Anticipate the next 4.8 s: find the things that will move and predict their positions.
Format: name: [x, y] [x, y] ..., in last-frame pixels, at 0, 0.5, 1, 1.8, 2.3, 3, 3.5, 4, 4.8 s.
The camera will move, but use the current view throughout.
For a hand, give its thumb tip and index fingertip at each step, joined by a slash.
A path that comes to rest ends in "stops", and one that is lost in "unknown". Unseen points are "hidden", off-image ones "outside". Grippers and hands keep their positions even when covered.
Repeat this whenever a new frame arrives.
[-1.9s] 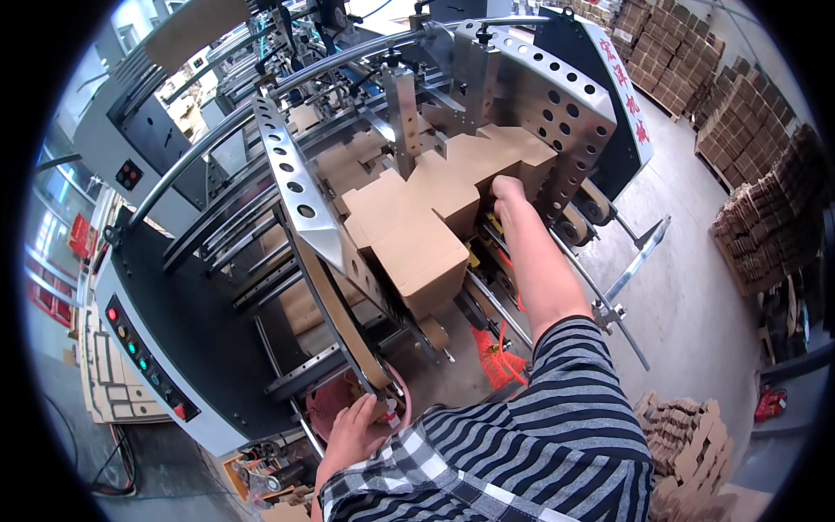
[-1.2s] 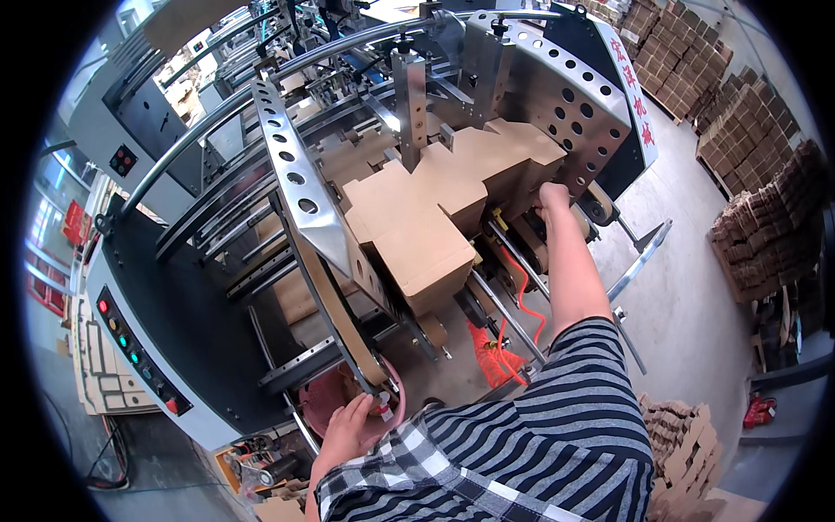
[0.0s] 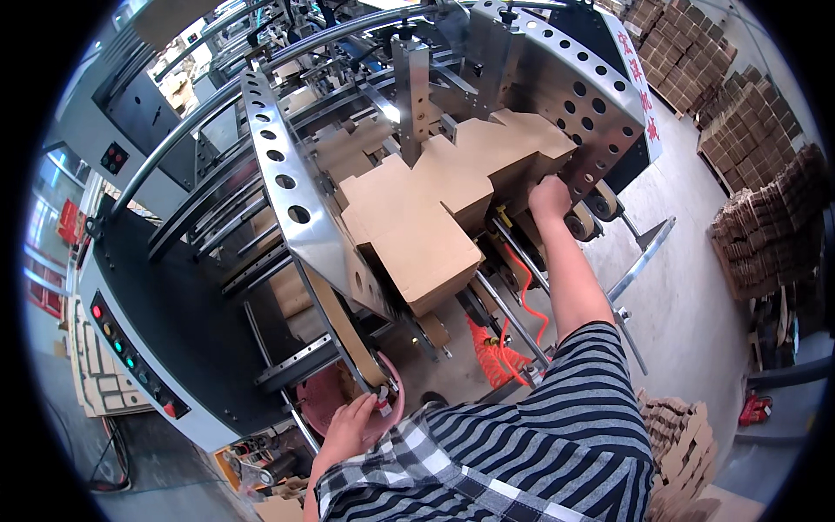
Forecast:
right hand: [530, 185]/[540, 189] [528, 193]/[537, 195] [471, 219]/[482, 212] [448, 286]/[460, 289] [444, 284]/[459, 286] [459, 279]/[466, 264] [470, 223]/[473, 221] [467, 223]/[474, 223] [542, 198]/[537, 195]

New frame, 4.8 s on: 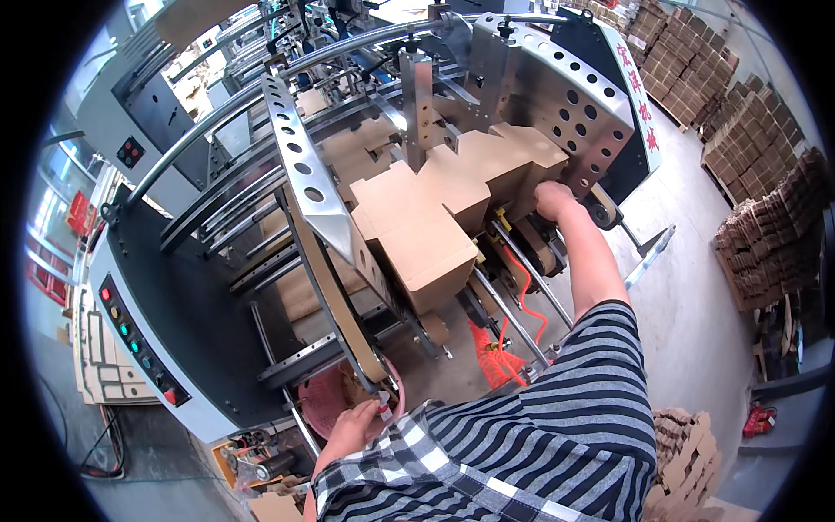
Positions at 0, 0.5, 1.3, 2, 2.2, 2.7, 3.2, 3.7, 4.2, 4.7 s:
left hand: [374, 431]/[378, 402] [377, 428]/[383, 399] [380, 428]/[384, 400] [383, 428]/[386, 401] [381, 425]/[385, 400] [376, 431]/[382, 405] [389, 418]/[391, 388] [469, 317]/[460, 278] [468, 315]/[458, 278] [464, 326]/[454, 292]
right hand: [544, 206]/[540, 203] [548, 204]/[548, 204] [540, 201]/[544, 199] [546, 195]/[550, 192] [539, 196]/[540, 195] [554, 193]/[551, 190] [554, 196]/[550, 191] [551, 194]/[550, 188] [551, 193]/[549, 190] [544, 193]/[544, 192]

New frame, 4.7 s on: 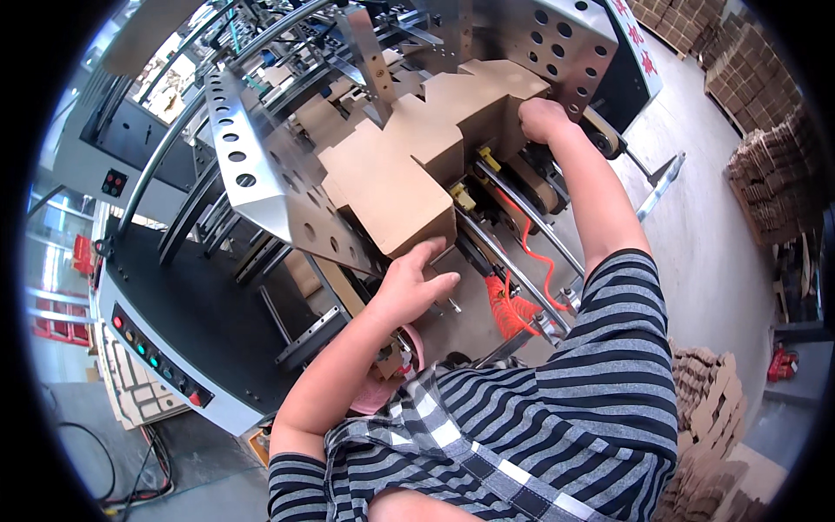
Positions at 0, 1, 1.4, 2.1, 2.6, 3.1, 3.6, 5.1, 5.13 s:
stack of brown die-cut cardboard blanks: [416, 153] [418, 154] [418, 154] [426, 148] [431, 146] [432, 143] [423, 155] stops
left hand: [455, 282]/[442, 246] [460, 267]/[440, 238] [459, 284]/[446, 247] [464, 269]/[445, 232] [467, 266]/[448, 230] [447, 348]/[454, 306] [386, 402]/[384, 382] [340, 476]/[330, 472] [337, 481]/[328, 477]
right hand: [531, 126]/[532, 125] [531, 126]/[531, 127] [534, 131]/[532, 129] [534, 125]/[533, 122] [538, 122]/[538, 118] [527, 134]/[530, 126] [405, 354]/[394, 333] [481, 355]/[478, 348] [480, 354]/[477, 347]

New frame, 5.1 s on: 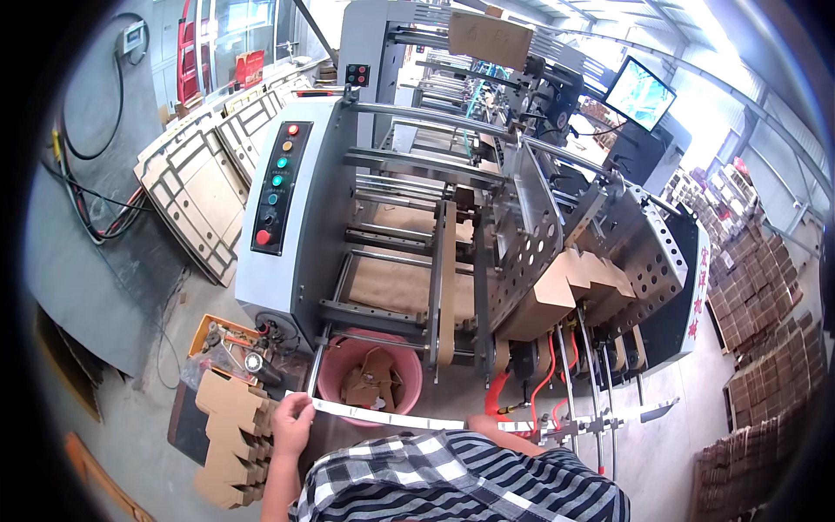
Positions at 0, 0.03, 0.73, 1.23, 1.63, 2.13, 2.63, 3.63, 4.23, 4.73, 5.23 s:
left hand: [312, 406]/[308, 396] [301, 408]/[297, 398] [243, 451]/[228, 449] [258, 464]/[245, 456] [271, 467]/[250, 457] [274, 470]/[249, 457] [264, 470]/[242, 465] [264, 456]/[248, 458] [267, 451]/[250, 452] [262, 461]/[248, 463] [260, 466]/[247, 469]

